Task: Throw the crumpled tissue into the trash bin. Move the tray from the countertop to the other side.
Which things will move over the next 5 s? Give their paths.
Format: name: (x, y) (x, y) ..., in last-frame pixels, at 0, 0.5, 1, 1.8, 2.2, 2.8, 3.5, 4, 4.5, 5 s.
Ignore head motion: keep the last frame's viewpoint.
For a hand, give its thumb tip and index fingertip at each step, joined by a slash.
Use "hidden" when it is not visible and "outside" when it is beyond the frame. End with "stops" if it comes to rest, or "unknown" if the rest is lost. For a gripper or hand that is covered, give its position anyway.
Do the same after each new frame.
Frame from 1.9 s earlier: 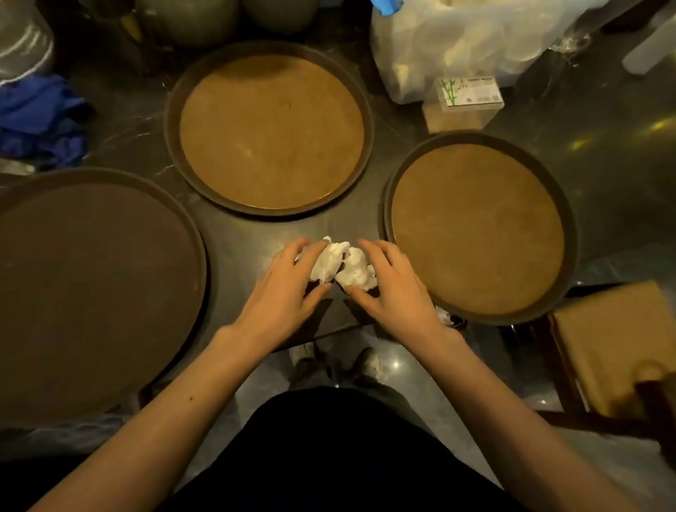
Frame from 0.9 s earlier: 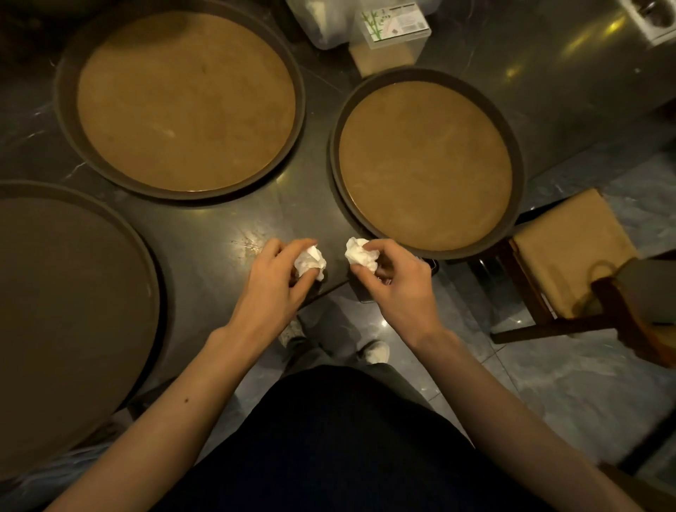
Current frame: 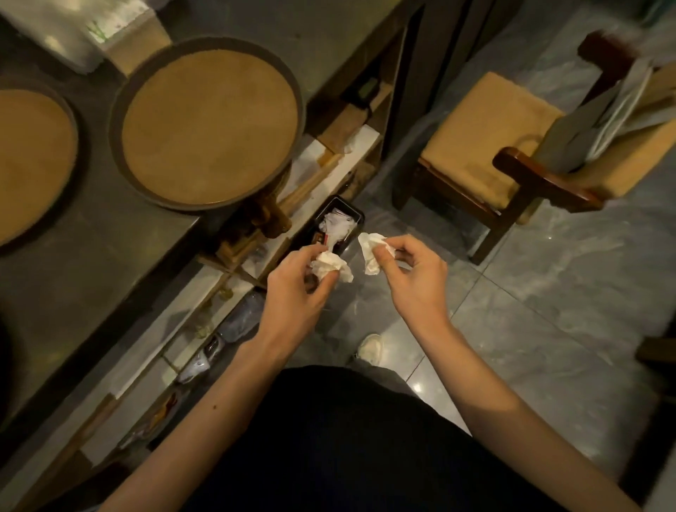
crumpled white tissue: (331, 266) (330, 232) (331, 238) (327, 247) stops
crumpled white tissue: (374, 251) (372, 227) (365, 227) (348, 233) (344, 231) stops
left hand: (337, 268)/(328, 243) (330, 226)/(325, 212) (333, 228)/(326, 226) (331, 233)/(323, 240) (328, 237)/(319, 240) (333, 232)/(329, 235) (338, 209)/(335, 208) (325, 161)/(315, 157) (200, 155)/(173, 158) (151, 167)/(113, 178)
right hand: (377, 245)/(376, 244) (368, 217)/(374, 206) (362, 216)/(367, 213) (346, 226)/(351, 224) (340, 228)/(349, 225) (350, 225)/(352, 224) (352, 194)/(354, 188) (353, 141)/(349, 125) (278, 89)/(279, 57) (262, 75)/(283, 42)

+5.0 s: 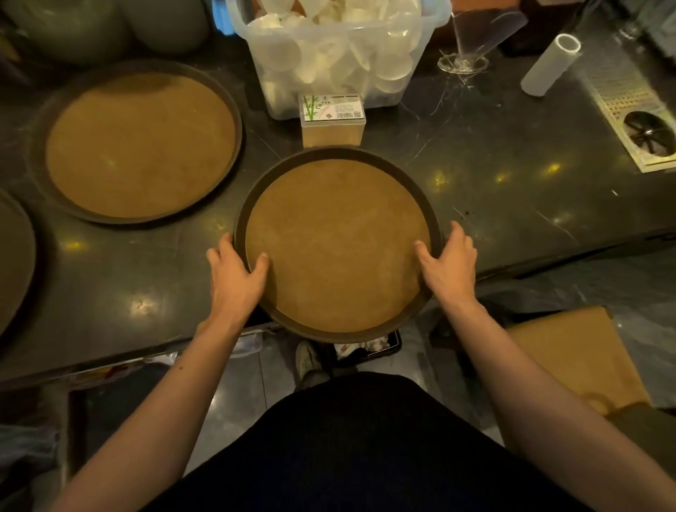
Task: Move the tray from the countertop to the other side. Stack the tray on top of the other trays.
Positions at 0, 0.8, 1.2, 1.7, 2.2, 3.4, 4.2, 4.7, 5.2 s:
round tan tray with dark rim: (338, 244) (329, 269) (254, 329) (48, 405) outside outside outside outside outside
left hand: (266, 252)/(229, 233) (241, 279)/(205, 275) (126, 406)/(76, 420) outside outside outside outside outside outside
right hand: (417, 241)/(454, 223) (418, 247)/(440, 238) (340, 274)/(359, 252) (138, 318)/(168, 284) outside/(39, 269) outside/(22, 208) outside/(23, 207) outside (42, 173)/(65, 127)

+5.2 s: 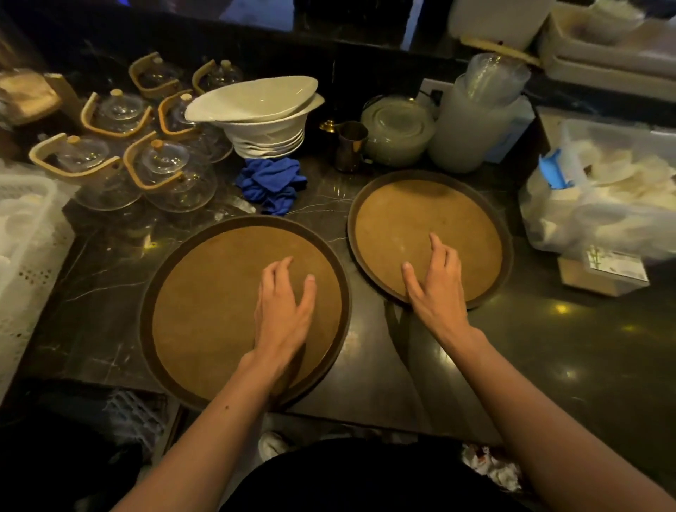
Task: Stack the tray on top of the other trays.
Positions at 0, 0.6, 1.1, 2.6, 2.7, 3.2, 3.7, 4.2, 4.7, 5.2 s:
round tan tray with dark rim: (429, 239) (429, 239) (432, 243) (349, 308) (325, 318) (270, 327) (263, 319) (255, 315) stops
left hand: (313, 272)/(293, 250) (365, 238)/(333, 226) (378, 240)/(345, 227) (262, 343)/(225, 347) (240, 357)/(200, 367) (183, 373)/(144, 379) (182, 364)/(146, 368) (172, 362)/(138, 365) (169, 352)/(137, 360) (175, 343)/(143, 358)
right hand: (409, 262)/(436, 234) (476, 243)/(501, 229) (494, 254)/(519, 242) (417, 272)/(431, 257) (397, 274)/(409, 259) (342, 283)/(355, 269) (344, 269)/(345, 262) (334, 267)/(339, 255) (332, 263)/(337, 251) (337, 277)/(348, 281)

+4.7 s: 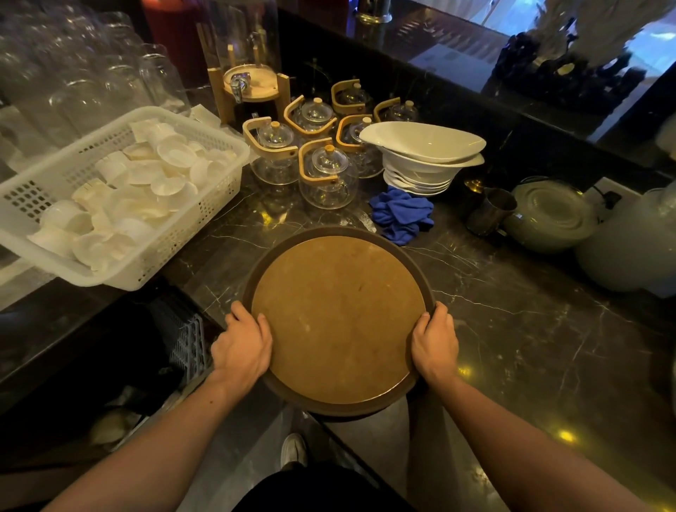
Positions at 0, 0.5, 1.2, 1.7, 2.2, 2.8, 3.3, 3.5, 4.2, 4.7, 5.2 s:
round tan tray with dark rim: (338, 320) (338, 320) (340, 323) (334, 334) (275, 335) (10, 467) outside outside outside outside hidden
left hand: (261, 314)/(236, 306) (268, 309)/(239, 307) (280, 301)/(240, 298) (262, 324)/(217, 324) (167, 364)/(114, 382) outside outside outside outside unknown
right hand: (426, 312)/(435, 303) (427, 327)/(434, 337) (429, 340)/(431, 355) (424, 327)/(427, 332) (390, 281)/(393, 279) (195, 325)/(199, 330) outside outside outside outside unknown

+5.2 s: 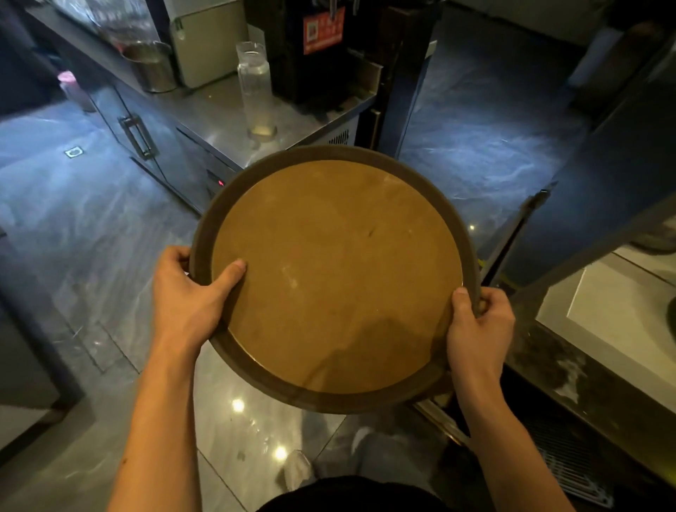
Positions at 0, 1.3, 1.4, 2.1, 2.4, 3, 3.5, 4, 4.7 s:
round tan tray with dark rim: (336, 277) (388, 45) (391, 34) outside outside outside outside outside outside
left hand: (242, 255)/(204, 249) (342, 19)/(326, 13) (346, 13)/(331, 7) outside outside outside outside outside outside
right hand: (466, 283)/(462, 289) (462, 57)/(463, 60) (464, 47)/(466, 51) (502, 7)/(502, 10) outside outside outside outside outside

